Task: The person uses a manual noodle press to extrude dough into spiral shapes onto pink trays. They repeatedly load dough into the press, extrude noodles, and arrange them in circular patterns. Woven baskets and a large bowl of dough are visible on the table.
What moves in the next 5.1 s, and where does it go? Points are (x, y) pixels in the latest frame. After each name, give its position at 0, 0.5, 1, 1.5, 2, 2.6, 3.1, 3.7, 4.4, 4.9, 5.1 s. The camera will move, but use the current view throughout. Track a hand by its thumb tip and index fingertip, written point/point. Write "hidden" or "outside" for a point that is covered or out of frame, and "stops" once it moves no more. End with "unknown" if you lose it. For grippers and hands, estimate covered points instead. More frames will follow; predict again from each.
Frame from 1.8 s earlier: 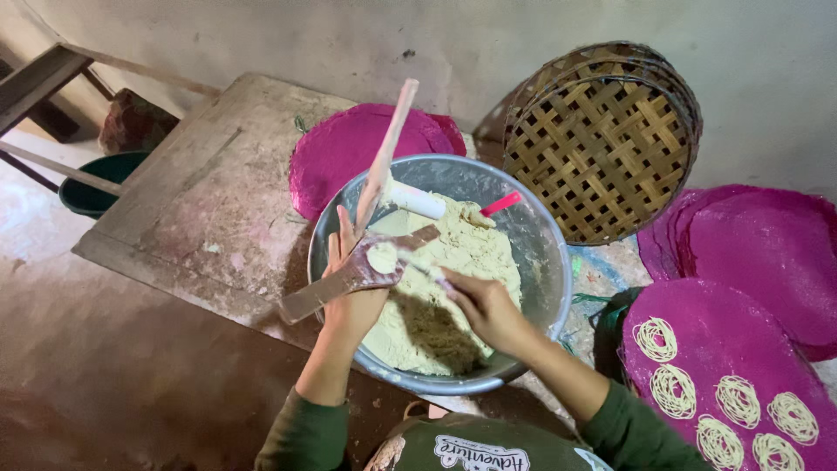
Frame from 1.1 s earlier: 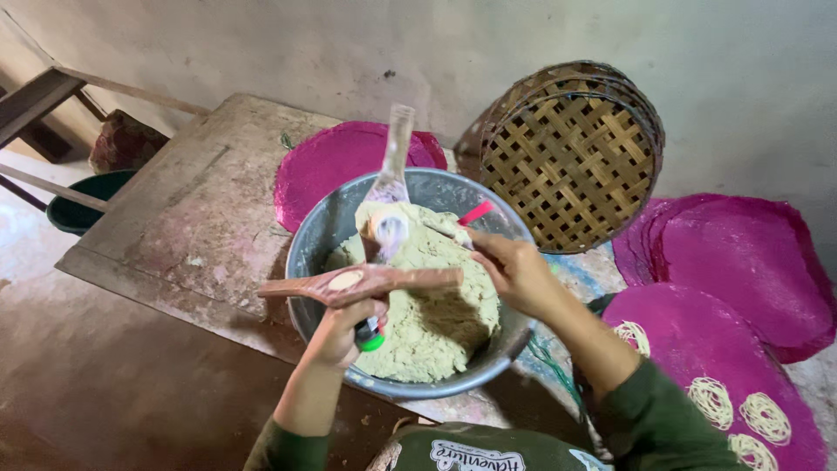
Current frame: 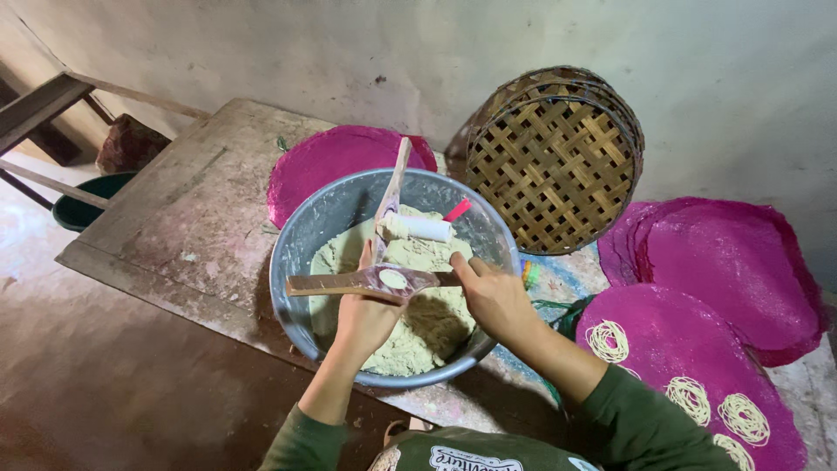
wooden noodle press: (390, 279) (308, 275) (521, 354) (656, 385) outside (799, 469) (662, 420) (638, 361) (636, 357) (639, 348) (642, 339)
wooden dough spatula: (456, 271) (444, 279) (437, 295) (431, 311) stops
pink-lined tray of noodle spirals: (687, 373) (687, 373) (687, 373) (687, 373) (642, 386) (631, 387) (660, 381) stops
left hand: (408, 296)/(363, 243) (342, 293)/(316, 257) (516, 392)/(519, 360) (640, 405)/(637, 383) (592, 302)/(598, 300) (557, 406)/(545, 375) (582, 291)/(639, 300) (559, 274)/(571, 274) (553, 268)/(561, 278) (561, 300)/(574, 320) (553, 311)/(562, 319)
right hand: (468, 278)/(456, 258) (447, 281)/(442, 258) (610, 374)/(608, 318) outside/(660, 391) outside outside (721, 468)/outside (674, 397)/(660, 444) (674, 386)/(669, 434) (681, 374)/(657, 378) (677, 367)/(658, 382)

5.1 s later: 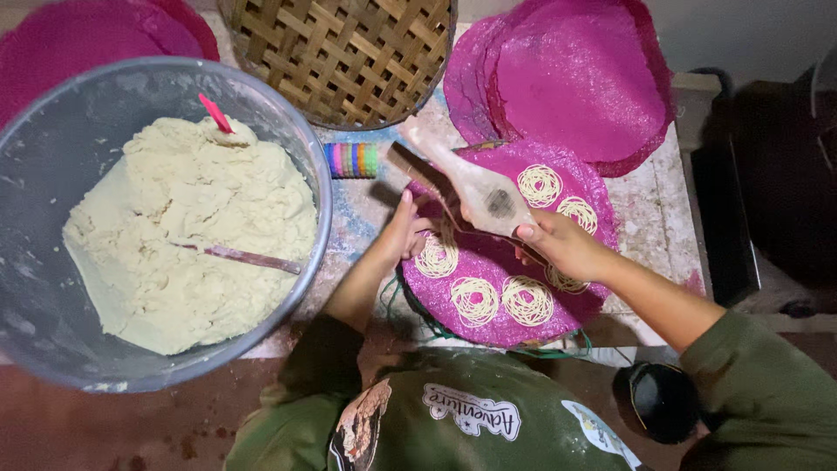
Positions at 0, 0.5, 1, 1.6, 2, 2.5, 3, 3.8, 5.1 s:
wooden noodle press: (489, 203) (529, 236) (514, 231) (532, 224) (528, 211) (562, 190) (523, 169) (534, 158) (468, 168)
left hand: (405, 196)/(425, 196) (427, 194)/(444, 158) (412, 150)/(434, 162) (424, 151)/(445, 163) (459, 169)/(481, 187) (459, 214)/(456, 179) (424, 85)/(445, 108) (436, 85)/(456, 104) (353, 106)/(390, 131)
right hand: (520, 225)/(513, 241) (575, 259)/(542, 286) (551, 248)/(546, 279) (571, 241)/(568, 271) (566, 233)/(557, 248) (593, 214)/(577, 239) (552, 185)/(559, 214) (567, 172)/(566, 192) (500, 185)/(505, 193)

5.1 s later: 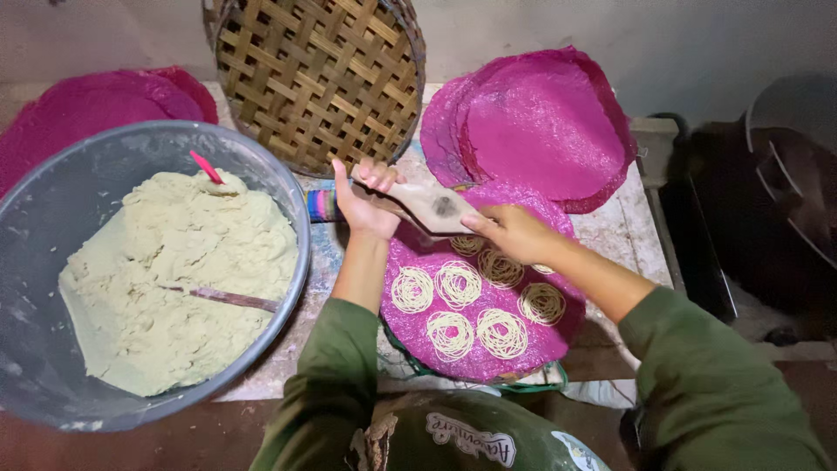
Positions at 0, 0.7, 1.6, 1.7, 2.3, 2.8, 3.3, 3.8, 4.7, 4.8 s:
wooden noodle press: (437, 208) (430, 210) (485, 178) (501, 186) (612, 305) (609, 308) (609, 308) (609, 308) (617, 257) (611, 226)
left hand: (329, 157)/(362, 177) (331, 165)/(355, 180) (416, 232)/(412, 188) (414, 237)/(414, 191) (360, 310)/(371, 297) (364, 356)/(361, 325) (342, 371)/(334, 320) (371, 381)/(373, 349) (410, 366)/(410, 345) (407, 364)/(404, 343)
right hand: (468, 223)/(477, 230) (455, 220)/(468, 228) (512, 205)/(512, 224) (527, 215)/(522, 231) (613, 335)/(639, 341) (584, 307)/(581, 296) (584, 306)/(565, 295) (572, 322)/(563, 305) (614, 296)/(633, 270) (609, 265)/(626, 237)

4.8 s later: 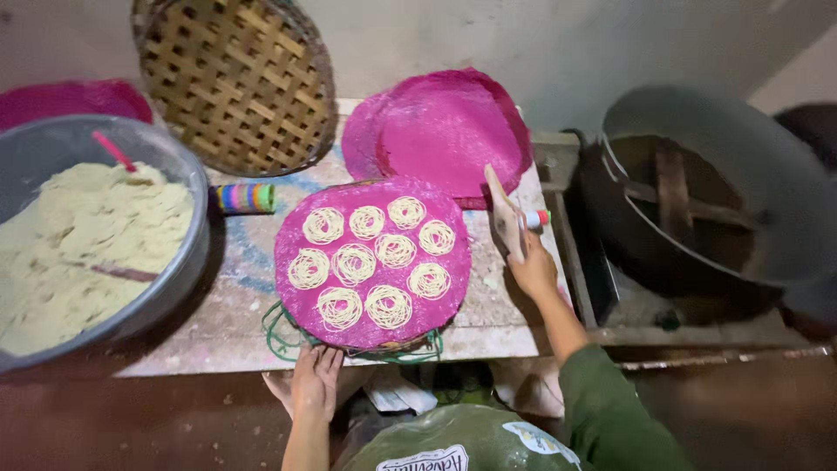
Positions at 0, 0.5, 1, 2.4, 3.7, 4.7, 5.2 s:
wooden noodle press: (510, 221) (453, 166) stops
pink-lined tray of noodle spirals: (373, 262) (375, 263) (420, 260) (503, 298) (508, 282) stops
purple plastic spacer cap: hidden hidden hidden hidden (261, 214) (430, 266) (429, 274)
orange plastic spacer cap: hidden hidden hidden hidden (267, 212) (480, 215) (487, 217)
green plastic spacer cap: hidden hidden hidden hidden (277, 211) (485, 211) (575, 254)
green plastic spacer cap: (268, 198) (268, 198) (268, 198) (268, 198) (281, 209) (487, 208) (579, 251)
green rope sling: (288, 338) (288, 338) (345, 364) (375, 389) (399, 364) stops
left hand: (312, 347)/(316, 330) (273, 317)/(287, 310) (295, 280)/(317, 276) (336, 333)/(335, 338) (263, 278)/(257, 260) (426, 295)/(420, 263) (430, 291)/(427, 253)
right hand: (507, 256)/(521, 230) (467, 223)/(458, 220) (532, 302)/(531, 288) (558, 367)/(567, 350) (264, 228)/(263, 200) (473, 220)/(493, 194) (563, 258)/(590, 236)

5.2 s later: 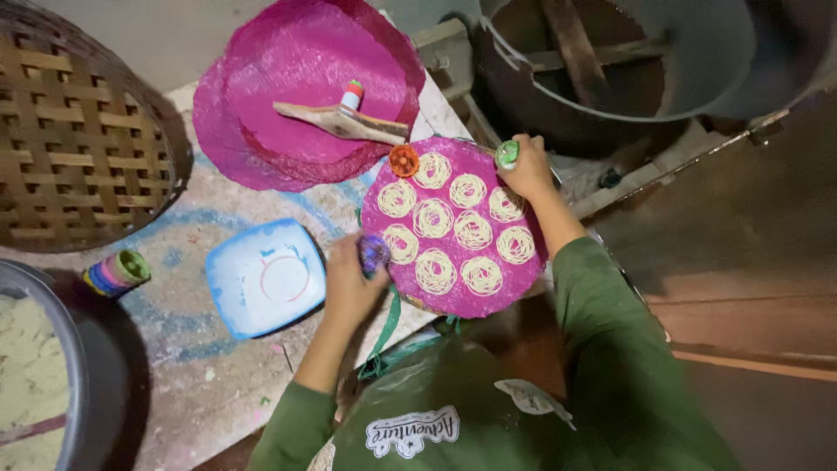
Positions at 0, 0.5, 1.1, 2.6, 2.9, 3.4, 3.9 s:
round woven bamboo tray: (72, 141) (72, 141) (72, 141) (72, 141) (72, 141) (59, 138) (138, 73)
purple plastic spacer cap: (373, 253) (453, 299) (484, 303) hidden hidden hidden hidden
green plastic spacer cap: (509, 152) (508, 152) (534, 176) (147, 270) (141, 274) (144, 281) (144, 281)
left hand: (382, 269)/(360, 232) (446, 326)/(441, 278) (469, 333)/(463, 282) (264, 400)/(240, 383) (230, 386)/(215, 371) (244, 370)/(230, 353) (223, 376)/(210, 359)
right hand: (496, 166)/(513, 132) (493, 169)/(515, 138) (520, 184)/(529, 162) (150, 285)/(137, 240) (150, 286)/(135, 246) (131, 121)/(148, 107) (274, 103)/(279, 65)

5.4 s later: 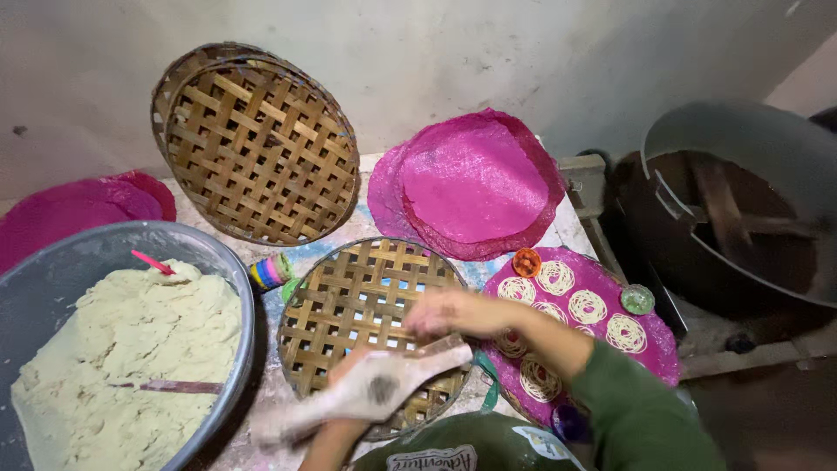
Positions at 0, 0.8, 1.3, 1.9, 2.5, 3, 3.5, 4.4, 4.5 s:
wooden noodle press: (377, 390) outside outside outside outside (265, 462) outside outside outside
wooden dough spatula: (174, 386) (174, 386) (174, 386) (174, 386) (174, 386) (174, 386) (174, 386) (209, 364) (208, 348)
round pink mesh liner: (475, 181) (398, 246) (384, 318) stops
left hand: (418, 377)/(406, 320) (307, 429)/(292, 401) outside/(253, 455) outside outside (319, 438)/(281, 417) outside outside outside
right hand: (426, 311)/(411, 306) (393, 310)/(390, 307) (401, 410)/(395, 371) outside (435, 370)/(423, 369) outside (154, 371)/(110, 363) (226, 376)/(227, 366) (226, 345)/(230, 340)

